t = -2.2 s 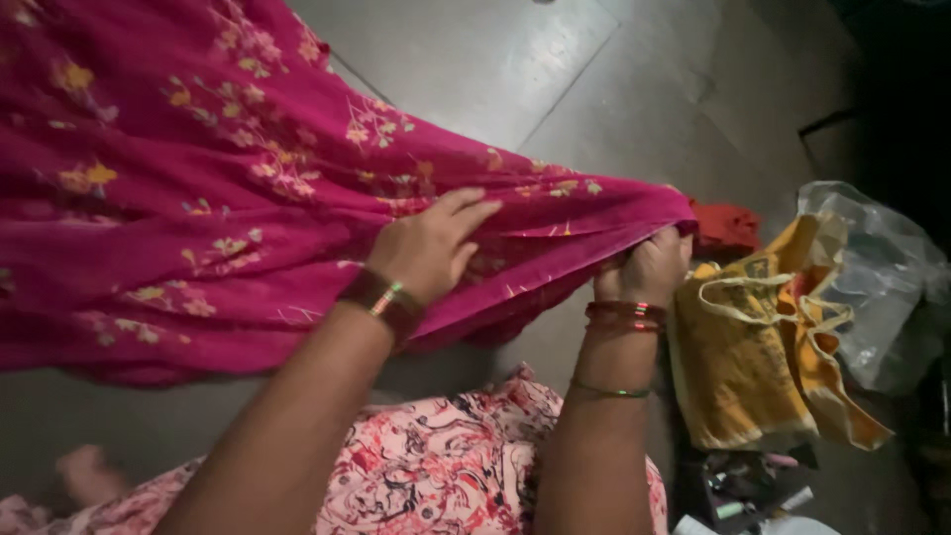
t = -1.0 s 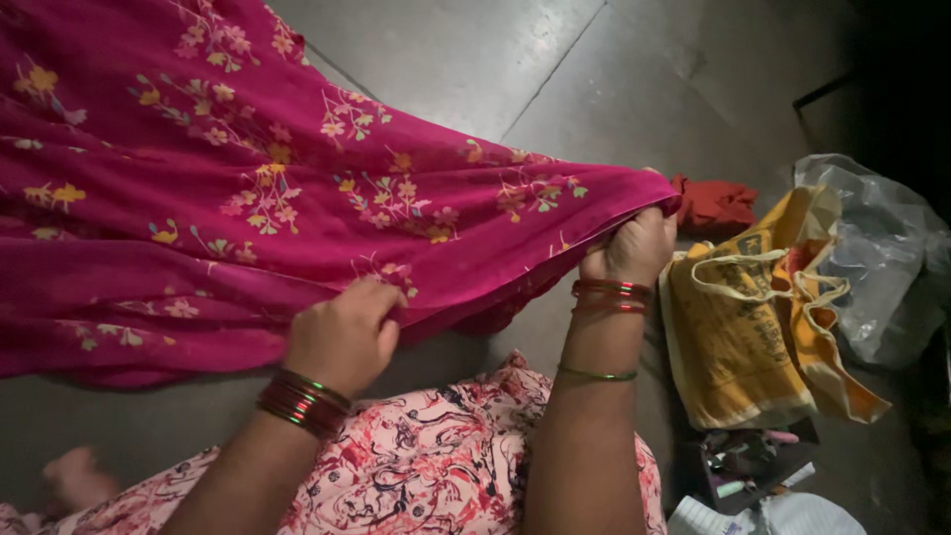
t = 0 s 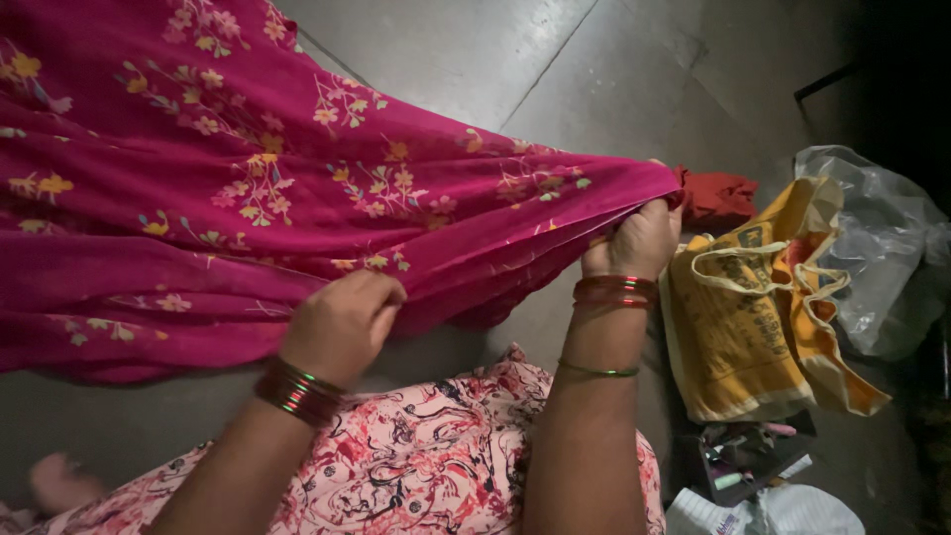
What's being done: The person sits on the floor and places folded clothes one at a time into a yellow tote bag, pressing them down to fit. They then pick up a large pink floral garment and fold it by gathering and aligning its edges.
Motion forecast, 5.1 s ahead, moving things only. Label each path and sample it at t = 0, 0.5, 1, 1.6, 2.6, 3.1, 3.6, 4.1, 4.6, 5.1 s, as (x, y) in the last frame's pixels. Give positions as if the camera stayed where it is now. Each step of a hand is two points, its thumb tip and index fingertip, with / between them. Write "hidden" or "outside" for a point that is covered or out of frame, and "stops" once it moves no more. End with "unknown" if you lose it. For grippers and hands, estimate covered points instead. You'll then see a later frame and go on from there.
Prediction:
pink floral garment: (275, 201) (277, 201) (280, 198) (283, 197) (288, 171) (280, 192) (286, 194) (290, 194) (294, 184) (288, 181)
left hand: (397, 306)/(396, 295) (384, 299)/(388, 281) (412, 313)/(407, 292) (389, 288)/(365, 263) (283, 224)/(293, 201) (364, 263)/(341, 215) (347, 257)/(353, 234) (377, 277)/(378, 250) (314, 227)/(318, 227) (308, 247)/(311, 216)
right hand: (652, 173)/(657, 165) (654, 171)/(656, 158) (654, 164)/(656, 151) (648, 165)/(647, 154) (634, 162)/(631, 157) (650, 154)/(641, 146) (671, 154)/(659, 152) (688, 154)/(671, 152) (652, 159)/(647, 156) (647, 162)/(643, 159)

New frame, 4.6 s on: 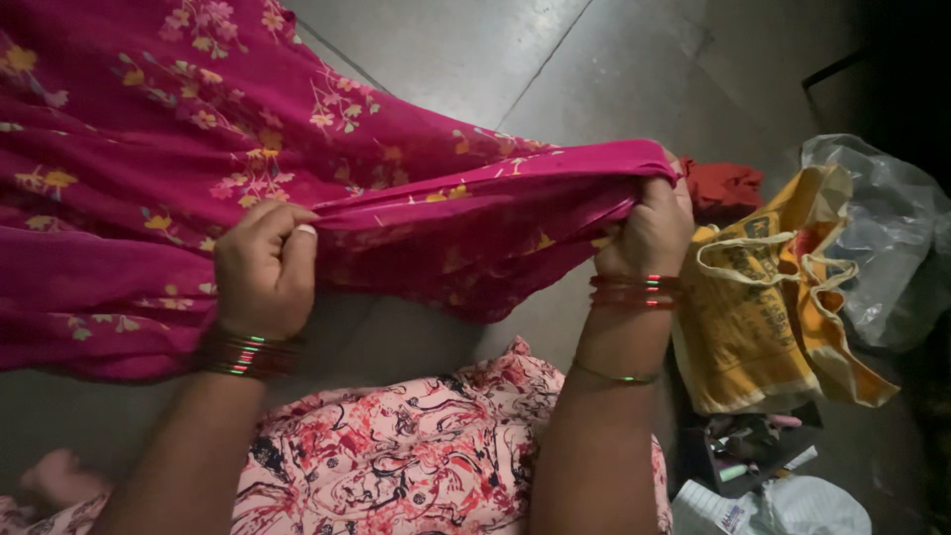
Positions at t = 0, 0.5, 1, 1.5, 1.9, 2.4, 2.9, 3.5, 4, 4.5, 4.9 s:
pink floral garment: (282, 178) (276, 176) (293, 182) (285, 165) (239, 151) (168, 146) (20, 104) outside outside outside outside
left hand: (305, 223)/(309, 223) (299, 244)/(301, 212) (263, 210)/(260, 183) (261, 206)/(270, 177) (266, 207)/(266, 173) (84, 232)/(82, 210) outside (24, 241)/(5, 190) (49, 260)/(35, 186) (90, 261)/(82, 208) (24, 221)/(10, 174)
right hand: (653, 150)/(648, 145) (648, 152)/(644, 149) (654, 154)/(651, 148) (651, 155)/(648, 148) (603, 160)/(593, 151) (297, 240)/(282, 228) outside (43, 275)/(38, 206) (157, 170)/(144, 136) (306, 169)/(285, 157) (349, 142)/(327, 118)

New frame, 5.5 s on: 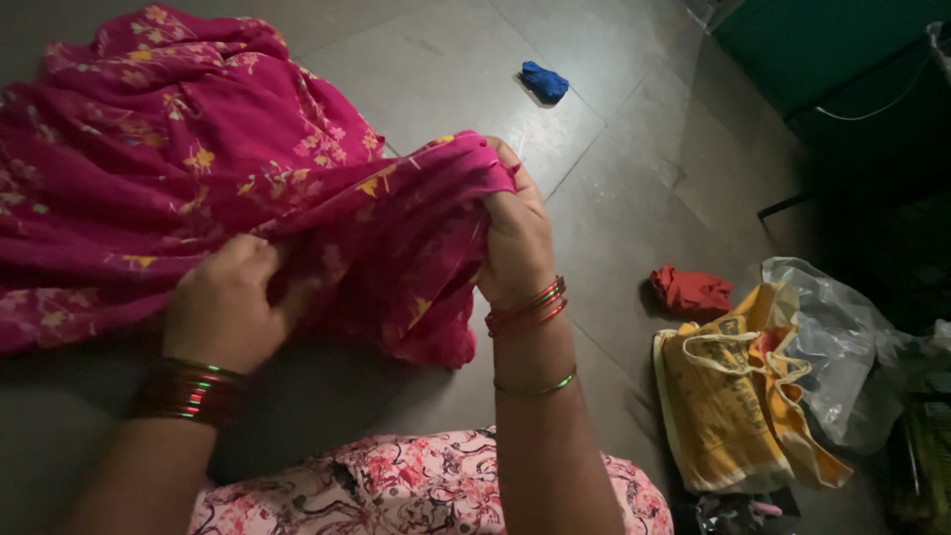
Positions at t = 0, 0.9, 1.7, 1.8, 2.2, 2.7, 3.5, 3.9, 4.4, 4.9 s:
pink floral garment: (245, 186) (259, 201) (251, 203) (250, 203) (251, 213) (252, 204) stops
left hand: (312, 287)/(278, 260) (240, 249)/(226, 212) (216, 242)/(212, 254) (221, 231)/(217, 259) (295, 335)/(311, 307) (291, 279)/(303, 244) (292, 297)/(289, 272) (326, 301)/(320, 263) (275, 288)/(273, 254) (265, 262)/(261, 236)
right hand: (475, 168)/(465, 140) (502, 196)/(492, 184) (523, 201)/(512, 192) (527, 201)/(515, 193) (530, 200)/(516, 190) (533, 219)/(512, 217) (521, 231)/(511, 214) (543, 216)/(524, 202) (542, 211)/(528, 198) (542, 205)/(532, 202)

